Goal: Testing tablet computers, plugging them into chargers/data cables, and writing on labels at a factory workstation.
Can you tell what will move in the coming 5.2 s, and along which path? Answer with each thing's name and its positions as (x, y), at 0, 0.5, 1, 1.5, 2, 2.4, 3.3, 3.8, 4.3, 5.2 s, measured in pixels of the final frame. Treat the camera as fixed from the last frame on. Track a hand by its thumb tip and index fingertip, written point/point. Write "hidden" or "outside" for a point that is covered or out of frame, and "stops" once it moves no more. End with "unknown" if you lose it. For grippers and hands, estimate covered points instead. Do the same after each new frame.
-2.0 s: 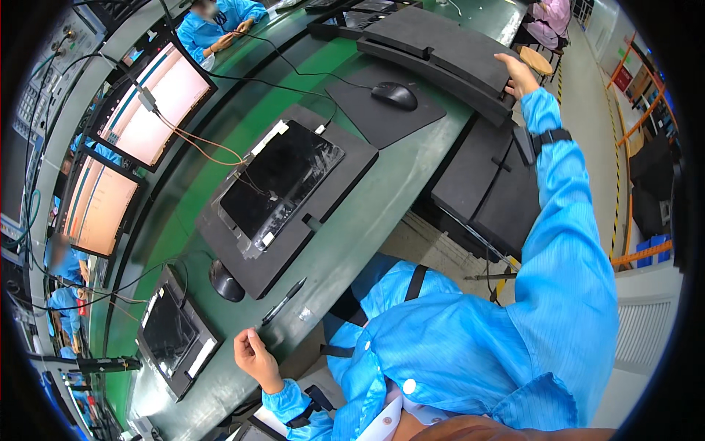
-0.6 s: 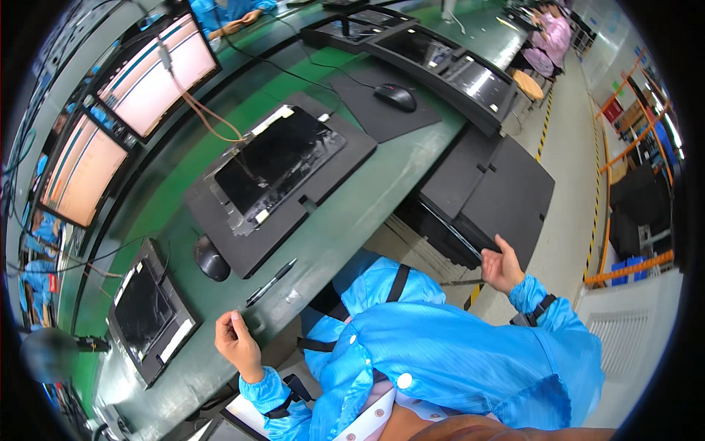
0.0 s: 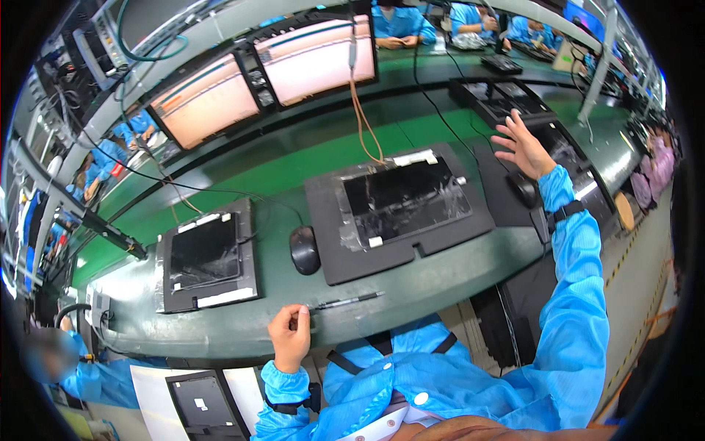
black foam tray: (498, 99) (497, 101) (492, 98) (508, 92) (586, 152) (571, 164) (566, 168) stops
film-wrapped tablet: (205, 252) (205, 252) (205, 252) (205, 252) (205, 252) (205, 252) (205, 252) (205, 252) (205, 254) (205, 288)
film-wrapped tablet: (485, 93) (485, 93) (476, 92) (492, 80) (557, 122) (559, 131) (558, 138) stops
film-wrapped tablet: (520, 99) (520, 99) (511, 95) (524, 96) (605, 161) (595, 179) (593, 191) stops
left hand: (305, 308)/(304, 310) (307, 308)/(307, 314) (309, 312)/(308, 315) (310, 310)/(310, 313) (305, 307)/(306, 313) (301, 310)/(302, 315) (316, 308)/(314, 308) (290, 306)/(275, 290) (236, 282)/(209, 267) (212, 332)/(213, 301)
right hand: (511, 121)/(512, 116) (496, 109)/(500, 116) (504, 97)/(500, 103) (531, 94)/(529, 94) (562, 133)/(572, 151) (527, 143)/(531, 142) (575, 200)/(585, 190) (292, 271)/(286, 254) (250, 242)/(251, 234) (277, 286)/(269, 249)

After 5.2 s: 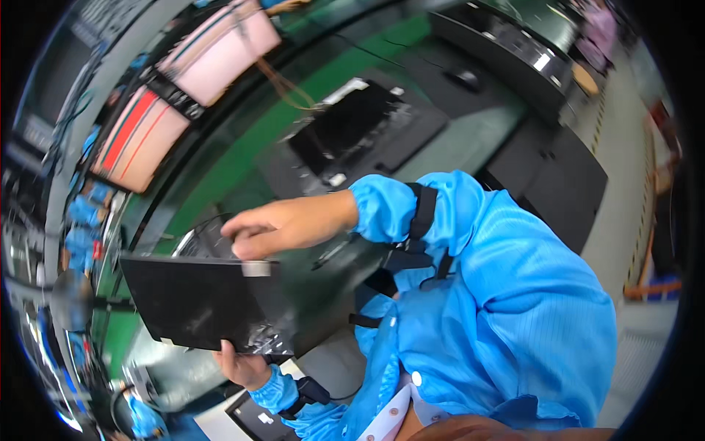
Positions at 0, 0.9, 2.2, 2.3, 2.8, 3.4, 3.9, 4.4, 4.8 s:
film-wrapped tablet: (207, 303) (561, 188) hidden hidden (559, 188) stops
film-wrapped tablet: (481, 22) (481, 22) (455, 69) (371, 172) (213, 326) (221, 322) (221, 321) (213, 325) (214, 326)
black data cable: hidden hidden (239, 251) (239, 251) (239, 251) (239, 251) (241, 257) (217, 304) (214, 312)
left hand: (227, 340)/(215, 310) (370, 246)/(370, 241) (374, 257)/(353, 203) (342, 278)/(347, 221) (221, 336)/(221, 322) (223, 337)/(224, 327) (220, 337)/(224, 329) (210, 347)/(207, 337) (210, 348)/(207, 337)
right hand: (252, 261)/(237, 233) (580, 153)/(587, 166) (504, 61)/(491, 53) (428, 124)/(415, 116) (267, 238)/(259, 211) (271, 231)/(265, 208) (258, 247)/(245, 237) (232, 297)/(222, 289) (226, 308)/(219, 301)

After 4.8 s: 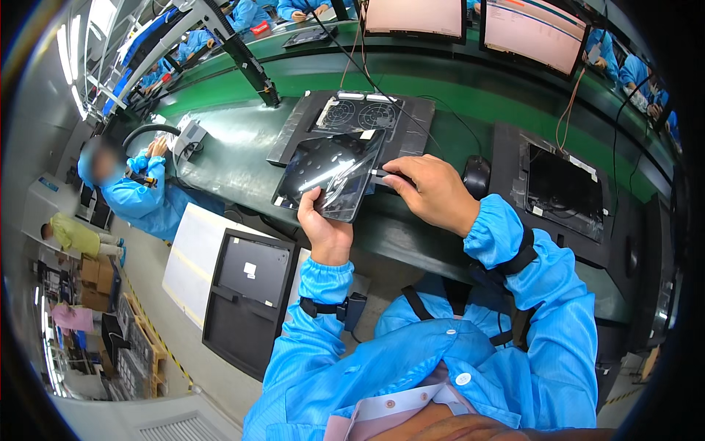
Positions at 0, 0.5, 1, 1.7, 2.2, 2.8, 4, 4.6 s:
film-wrapped tablet: (329, 174) (332, 175) (328, 179) (352, 138) (368, 133) (352, 125) (363, 125) (361, 125)
black data cable: (384, 173) (385, 176) (395, 180) (421, 154) (438, 137) stops
left hand: (314, 185)/(323, 176) (315, 187)/(324, 176) (334, 189)/(339, 187) (342, 153)/(351, 150) (382, 155)/(379, 145) (380, 143)/(374, 140) (347, 160)/(316, 127) (439, 234)/(431, 236)
right hand: (390, 182)/(390, 171) (391, 184)/(391, 174) (399, 192)/(403, 182) (405, 111)/(398, 119) (415, 107)/(415, 115) (393, 156)/(388, 136) (381, 165)/(382, 147) (532, 262)/(535, 255)

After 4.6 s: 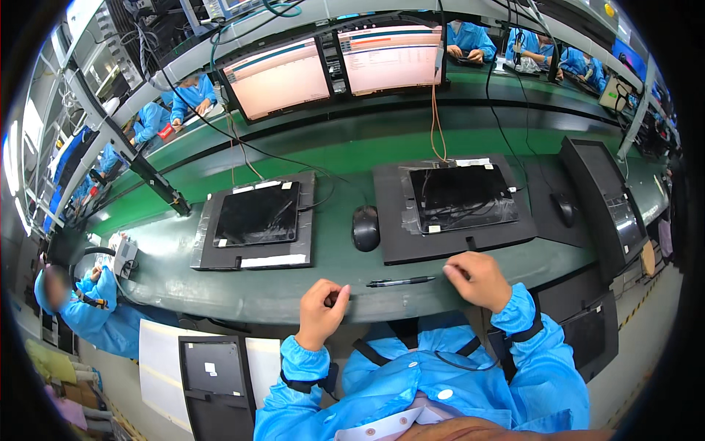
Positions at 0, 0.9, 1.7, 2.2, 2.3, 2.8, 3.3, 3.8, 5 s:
film-wrapped tablet: (463, 196) (463, 196) (462, 197) (477, 195) (479, 198) (298, 315) (315, 305) (293, 324) (216, 421)
black pen: (401, 281) (401, 281) hidden hidden hidden (389, 281) (388, 316) (410, 301) (408, 277)
black cable with white plug: (514, 190) (514, 190) (511, 190) (531, 186) (543, 181) (509, 226) stops
left hand: (348, 289)/(342, 292) (363, 284)/(351, 295) (467, 251)/(461, 218) (467, 224)/(480, 188) (465, 218)/(480, 187) (276, 324)/(279, 307) (314, 316)/(323, 300) (283, 325)/(293, 308) (253, 399)/(224, 396)
right hand: (444, 276)/(445, 268) (469, 259)/(482, 270) (519, 199)/(511, 184) (530, 192)/(531, 184) (534, 189)/(534, 176) (413, 280)/(410, 272) (355, 318)/(351, 310) (381, 295)/(374, 280) (442, 289)/(443, 284)

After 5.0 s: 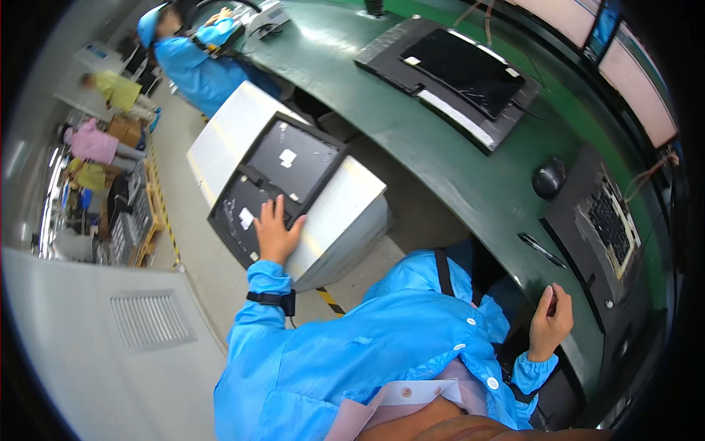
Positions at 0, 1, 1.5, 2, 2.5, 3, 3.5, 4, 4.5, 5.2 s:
black foam tray: (275, 187) (281, 159) stops
film-wrapped tablet: (249, 216) (215, 162) stops
film-wrapped tablet: hidden hidden hidden hidden (552, 273) (516, 242) (482, 281) (490, 291) (493, 293) (543, 286)
black cable with white plug: (610, 304) (610, 304) (610, 304) (610, 304) (610, 304) (610, 304) (568, 318) (553, 319) (550, 318) (585, 303)
left hand: (303, 219)/(278, 196) (486, 201)/(496, 198) (518, 239)/(526, 238) (554, 361)/(610, 310) (515, 273)/(527, 256) (475, 241)/(488, 232) (435, 254)/(434, 245) (451, 268)/(443, 262) (455, 272)/(447, 267) (491, 258)/(500, 247)

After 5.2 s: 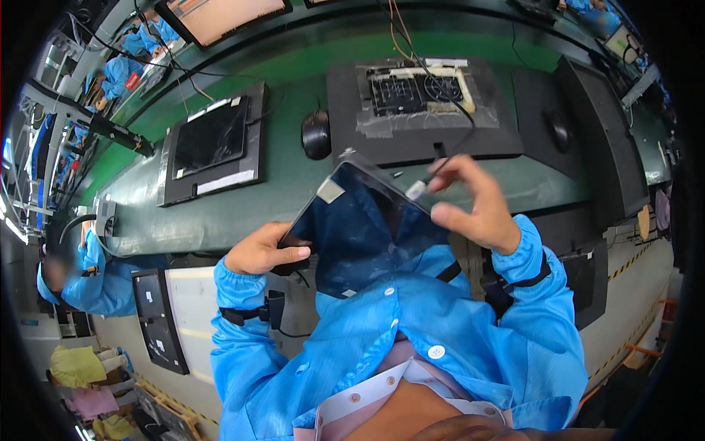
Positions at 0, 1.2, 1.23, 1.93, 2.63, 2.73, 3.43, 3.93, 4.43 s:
black foam tray: (604, 132) (604, 132) (604, 132) (609, 131) (200, 276) (171, 327) (205, 323) (158, 334) (158, 334)
film-wrapped tablet: (361, 226) (432, 99) stops
black cable with white plug: (419, 189) (497, 96) stops
left hand: (309, 252)/(319, 232) (405, 141)/(381, 99) (404, 140)/(380, 99) (363, 184)/(363, 152) (347, 358)/(350, 326) (328, 377)/(330, 355) (260, 336)/(237, 324) (275, 217)/(262, 204) (253, 163)/(219, 142)
right hand: (432, 215)/(436, 178) (494, 135)/(491, 109) (493, 135)/(490, 110) (610, 164)/(622, 162) (369, 247)/(343, 255) (305, 273)/(280, 276) (258, 335)/(190, 288) (352, 275)/(335, 275) (262, 127)/(263, 117)

